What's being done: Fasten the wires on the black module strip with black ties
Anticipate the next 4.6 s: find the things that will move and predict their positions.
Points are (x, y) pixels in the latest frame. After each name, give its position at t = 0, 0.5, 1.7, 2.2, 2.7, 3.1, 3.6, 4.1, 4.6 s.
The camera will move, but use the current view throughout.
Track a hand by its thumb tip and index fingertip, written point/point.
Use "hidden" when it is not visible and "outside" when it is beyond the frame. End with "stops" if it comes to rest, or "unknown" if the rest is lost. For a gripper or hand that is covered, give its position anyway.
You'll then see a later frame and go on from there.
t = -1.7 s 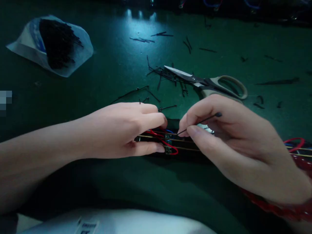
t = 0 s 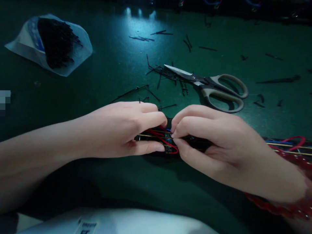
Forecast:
left hand: (159, 141)/(155, 135) (159, 142)/(154, 134) (160, 142)/(153, 135) (160, 143)/(150, 136) (160, 144)/(152, 135) (160, 143)/(153, 135) (169, 145)/(159, 137) (170, 142)/(160, 133) (168, 141)/(159, 129)
right hand: (178, 135)/(178, 146) (180, 134)/(178, 145) (179, 135)/(178, 144) (177, 137)/(177, 145) (175, 134)/(174, 143) (176, 135)/(175, 145) (176, 137)/(181, 148) (180, 140)/(186, 149) (181, 136)/(189, 149)

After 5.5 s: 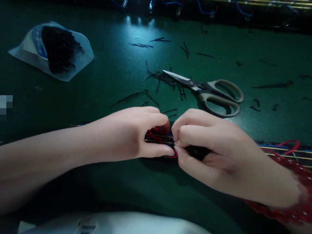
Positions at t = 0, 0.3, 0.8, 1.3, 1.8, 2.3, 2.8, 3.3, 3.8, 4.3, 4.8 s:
black cable tie: (174, 144) (171, 141) (178, 137) (175, 143) (168, 141) (174, 139) (169, 142) (169, 141) (168, 139) (168, 139) (169, 136)
left hand: (164, 145)/(158, 139) (164, 146)/(157, 140) (169, 148)/(161, 135) (167, 145)/(155, 136) (163, 146)/(156, 139) (169, 145)/(162, 136) (164, 146)/(155, 139) (170, 145)/(150, 136) (166, 127)/(156, 135) (165, 127)/(159, 133) (164, 129)/(169, 136)
right hand: (179, 141)/(188, 159) (176, 139)/(182, 153) (186, 133)/(191, 144) (181, 141)/(190, 157) (175, 140)/(179, 152) (181, 136)/(182, 144) (176, 138)/(179, 152) (176, 138)/(178, 152) (176, 137)/(176, 151) (176, 137)/(175, 149) (176, 135)/(175, 142)

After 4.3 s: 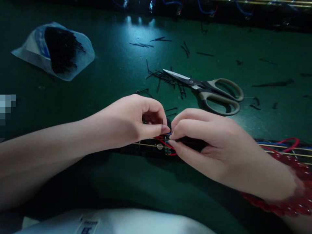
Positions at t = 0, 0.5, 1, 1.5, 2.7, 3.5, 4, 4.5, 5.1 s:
black cable tie: (169, 136) (170, 133) (173, 131) (173, 129) (172, 130) (171, 134) stops
left hand: (165, 126)/(160, 131) (164, 127)/(170, 134) (163, 127)/(168, 135) (163, 128)/(166, 137) (161, 128)/(160, 137) stops
right hand: (176, 135)/(175, 147) (176, 133)/(176, 140) (176, 129)/(175, 133) (177, 128)/(173, 132) (176, 128)/(172, 132) (175, 132)/(171, 136) stops

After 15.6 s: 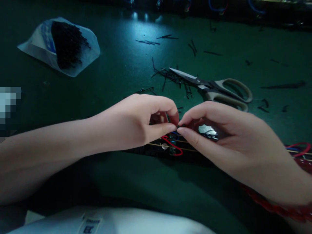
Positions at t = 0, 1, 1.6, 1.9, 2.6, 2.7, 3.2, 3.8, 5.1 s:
black cable tie: (178, 127) (176, 129) (172, 131) stops
left hand: (169, 123)/(170, 127) (169, 124)/(177, 116) (158, 124)/(168, 129) (163, 124)/(171, 126) (164, 124)/(170, 129) (165, 124)/(170, 129) (167, 126)/(171, 131) (167, 124)/(172, 130) (165, 127)/(169, 129)
right hand: (181, 127)/(181, 130) (177, 129)/(175, 131) (178, 129)/(175, 134) (179, 132)/(180, 134) (179, 127)/(179, 131) (181, 127)/(181, 131) (186, 128)/(182, 130) (180, 128)/(178, 131) (181, 129)/(177, 132)

